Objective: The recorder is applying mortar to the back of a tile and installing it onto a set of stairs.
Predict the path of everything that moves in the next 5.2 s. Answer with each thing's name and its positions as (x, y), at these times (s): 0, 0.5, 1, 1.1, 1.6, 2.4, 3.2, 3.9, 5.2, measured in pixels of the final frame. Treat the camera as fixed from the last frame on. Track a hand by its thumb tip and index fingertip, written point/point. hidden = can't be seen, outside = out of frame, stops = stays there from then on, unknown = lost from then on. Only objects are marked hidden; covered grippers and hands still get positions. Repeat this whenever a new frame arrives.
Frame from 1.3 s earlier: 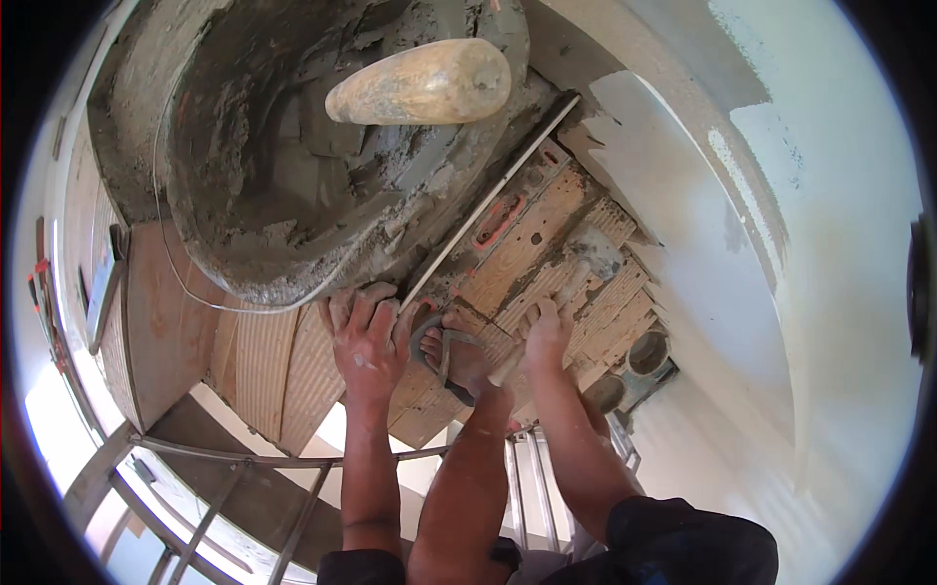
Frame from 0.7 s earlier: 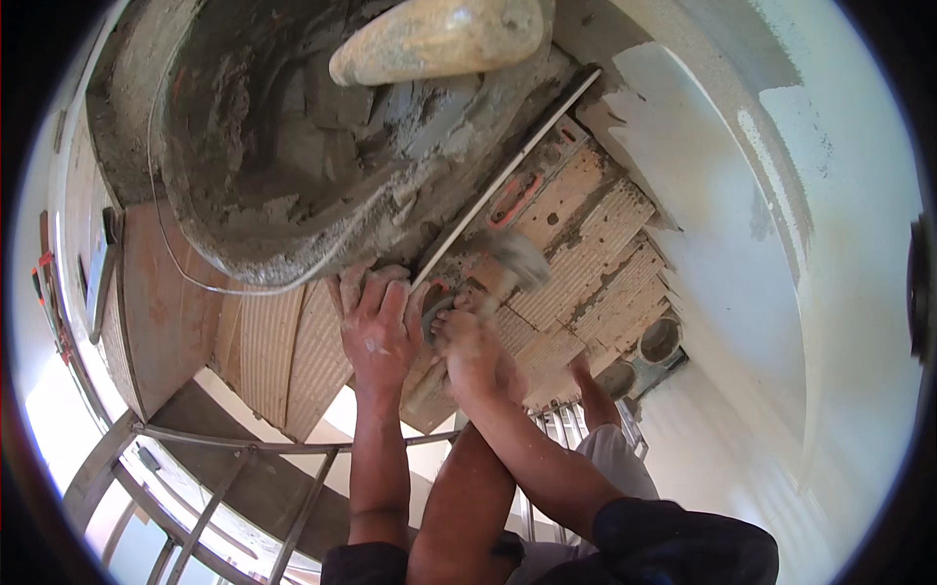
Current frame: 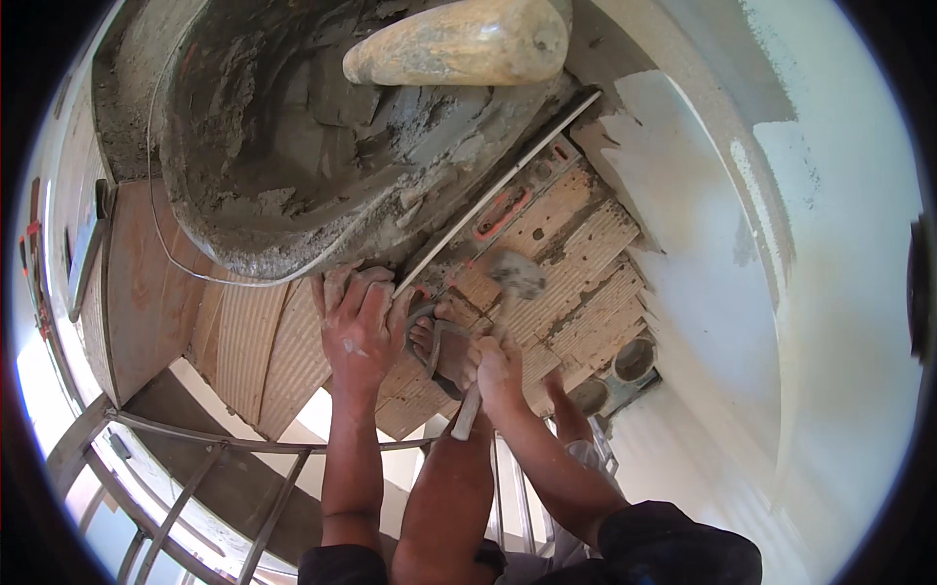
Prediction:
mortar-covered mallet with wooden handle: (507, 297) (558, 271) (547, 264) (547, 264) (547, 264) (547, 264) (547, 264) (547, 264) (505, 290)
left hand: (399, 301)/(388, 291) (400, 300)/(390, 290) (395, 300)/(386, 280) (394, 297)/(386, 279) (398, 283)/(381, 268) (406, 291)/(386, 281) (405, 299)/(388, 287) stops
right hand: (474, 339)/(477, 336) (535, 310)/(542, 303) (549, 318)/(565, 314) (564, 335)/(576, 331) (604, 384)/(612, 380) (569, 104)/(569, 98) (573, 102)/(577, 104) (557, 195)/(563, 169) (461, 326)/(464, 319)

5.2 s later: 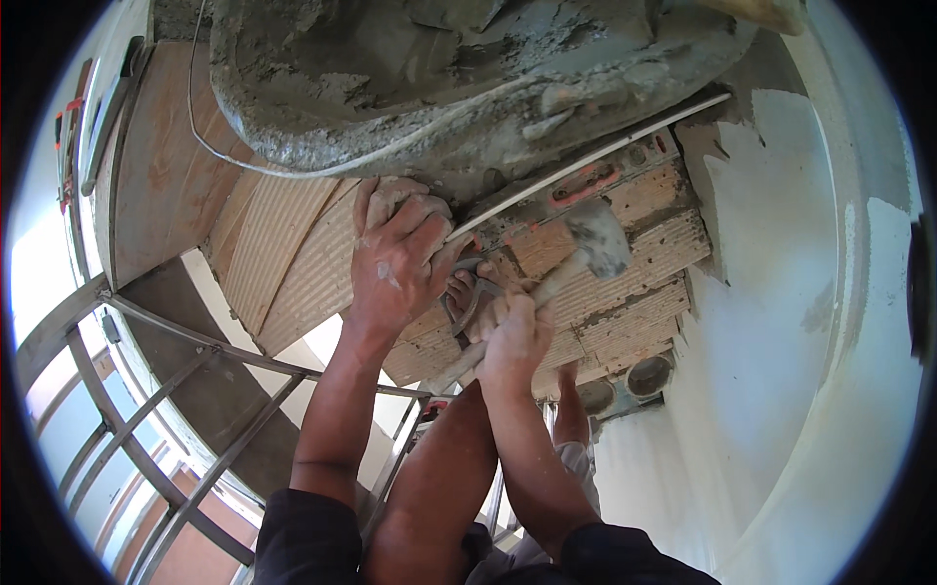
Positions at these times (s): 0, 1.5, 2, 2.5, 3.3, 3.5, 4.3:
mortar-covered mallet with wooden handle: (570, 268) (593, 263) stops
right hand: (510, 291)/(514, 285) (689, 105)/(689, 90) (709, 83)/(703, 73) (714, 82)/(718, 84) (708, 74)/(714, 75) (704, 64)/(712, 70) (713, 86)/(700, 73)

